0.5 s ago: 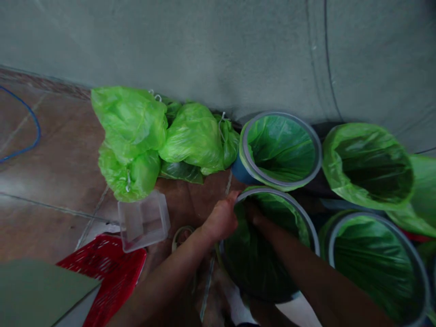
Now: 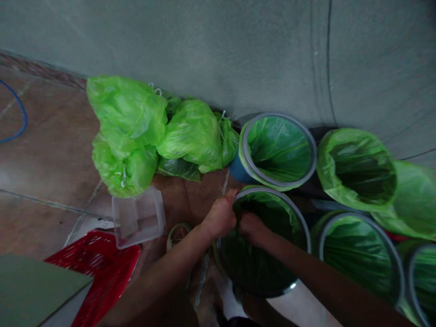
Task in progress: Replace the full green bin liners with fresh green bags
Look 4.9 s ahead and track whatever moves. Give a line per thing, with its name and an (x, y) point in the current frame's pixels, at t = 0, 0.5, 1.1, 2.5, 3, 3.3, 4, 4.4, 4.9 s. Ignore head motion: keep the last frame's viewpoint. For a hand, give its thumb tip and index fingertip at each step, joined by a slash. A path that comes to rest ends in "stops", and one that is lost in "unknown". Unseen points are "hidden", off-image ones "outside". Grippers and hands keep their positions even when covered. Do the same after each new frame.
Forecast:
grey plastic bin rim ring: (263, 242) (267, 242) (271, 251) (309, 166) (305, 159) (304, 151) stops
round bin with green liner: (261, 247) (263, 247) (264, 249) (262, 244) (261, 244) (266, 245) (263, 251) (272, 255) (267, 253)
left hand: (231, 214)/(241, 192) (233, 211)/(240, 191) (226, 213)/(222, 207) (229, 206)/(224, 197) (236, 201)/(232, 192) (248, 196)/(240, 182) (252, 199)/(251, 200) (251, 199)/(256, 190) (253, 193)/(253, 192)
right hand: (235, 229)/(231, 225) (239, 241)/(238, 237) (300, 218)/(300, 215) (348, 183)/(322, 193) (322, 191)/(320, 188) (315, 191)/(307, 193) (287, 214)/(283, 207) (291, 213)/(293, 199) (273, 202)/(269, 203)

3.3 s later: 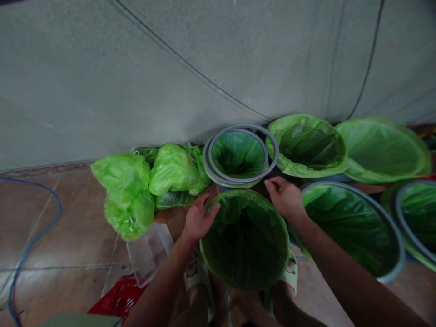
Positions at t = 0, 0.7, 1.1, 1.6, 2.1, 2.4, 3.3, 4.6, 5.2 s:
round bin with green liner: (245, 239) (248, 246) (246, 245) (246, 246) (247, 246) (248, 246) (235, 244) (236, 246) (242, 240)
left hand: (217, 204)/(211, 195) (222, 205)/(225, 206) (217, 205)/(219, 197) (221, 200)/(225, 199) (228, 205)/(219, 190) (225, 199)/(225, 204) (221, 195)/(216, 188) (213, 206)/(212, 209) (214, 205)/(205, 187)
right hand: (267, 180)/(267, 182) (261, 206)/(259, 201) (255, 205)/(254, 193) (241, 201)/(239, 203) (247, 206)/(247, 209) (243, 196)/(243, 194) (261, 217)/(265, 207) (236, 200)/(231, 198) (268, 214)/(268, 206)

